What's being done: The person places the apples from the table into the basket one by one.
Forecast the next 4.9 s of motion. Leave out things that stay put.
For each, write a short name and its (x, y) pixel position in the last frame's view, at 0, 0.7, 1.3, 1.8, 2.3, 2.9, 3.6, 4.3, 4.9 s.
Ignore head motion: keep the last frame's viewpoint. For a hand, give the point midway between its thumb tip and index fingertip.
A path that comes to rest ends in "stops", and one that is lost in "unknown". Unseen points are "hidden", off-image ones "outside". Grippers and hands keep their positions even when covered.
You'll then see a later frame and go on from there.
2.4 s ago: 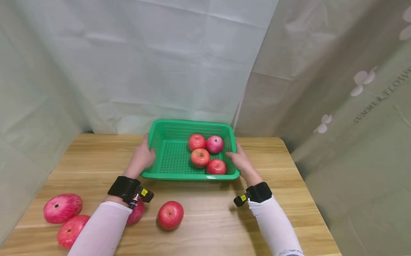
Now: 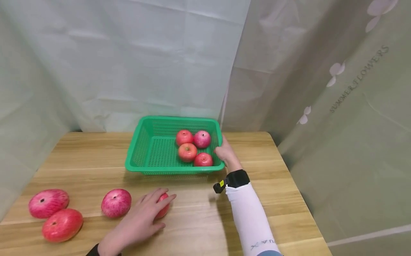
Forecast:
red apple: (161, 206) (164, 200) (173, 158) (179, 155) (181, 154) (175, 159) (173, 159) (173, 160) (169, 160)
left hand: (163, 212) (165, 199) (173, 160) (180, 155) (180, 153) (174, 158) (172, 156) (172, 152) (171, 145)

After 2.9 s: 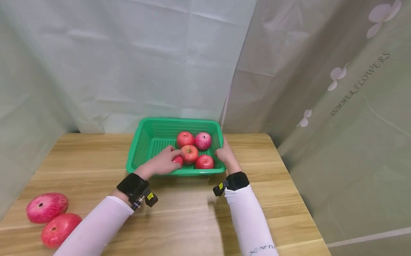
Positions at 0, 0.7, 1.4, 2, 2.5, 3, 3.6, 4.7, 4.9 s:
left hand: (176, 161) (174, 158) (174, 155) (174, 148) (117, 182) (112, 204) (118, 211) (123, 212) (123, 212)

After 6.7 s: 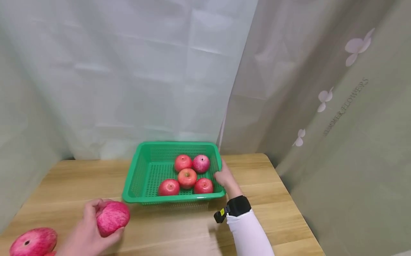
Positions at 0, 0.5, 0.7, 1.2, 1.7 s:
pink streaked apple: (113, 218) (115, 211) (121, 201) (145, 183) (152, 175)
left hand: (106, 217) (108, 212) (116, 204) (140, 184) (149, 174)

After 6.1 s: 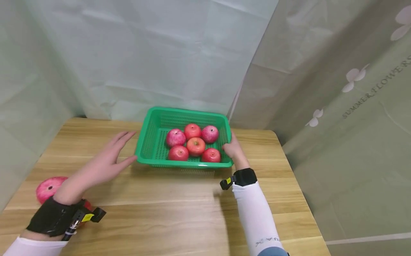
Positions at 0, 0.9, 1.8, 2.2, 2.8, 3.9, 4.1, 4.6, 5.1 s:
orange-red apple: (84, 208) (84, 208) (84, 208) (79, 211) (80, 212) (113, 174) (123, 163) (152, 149) (161, 146)
left hand: (129, 144) (89, 189) (85, 214) (80, 217) (78, 216) (111, 177) (121, 166) (152, 149) (160, 147)

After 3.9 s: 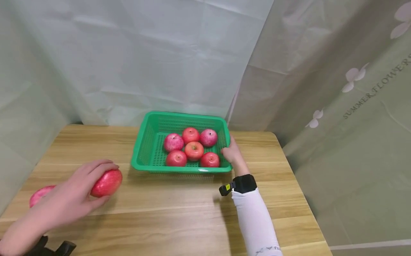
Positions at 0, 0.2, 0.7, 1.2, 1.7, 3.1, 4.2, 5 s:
orange-red apple: (106, 183) (116, 171) (147, 155) (157, 151) (160, 152) (161, 155) (160, 152) (158, 156)
left hand: (106, 185) (116, 173) (148, 155) (157, 153) (159, 151) (160, 150) (160, 148) (164, 139)

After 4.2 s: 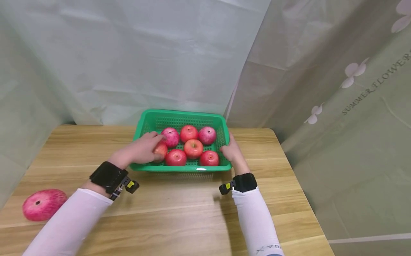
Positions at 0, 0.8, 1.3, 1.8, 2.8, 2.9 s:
left hand: (158, 148) (162, 138) (164, 135) (161, 134) (120, 147) (111, 152)

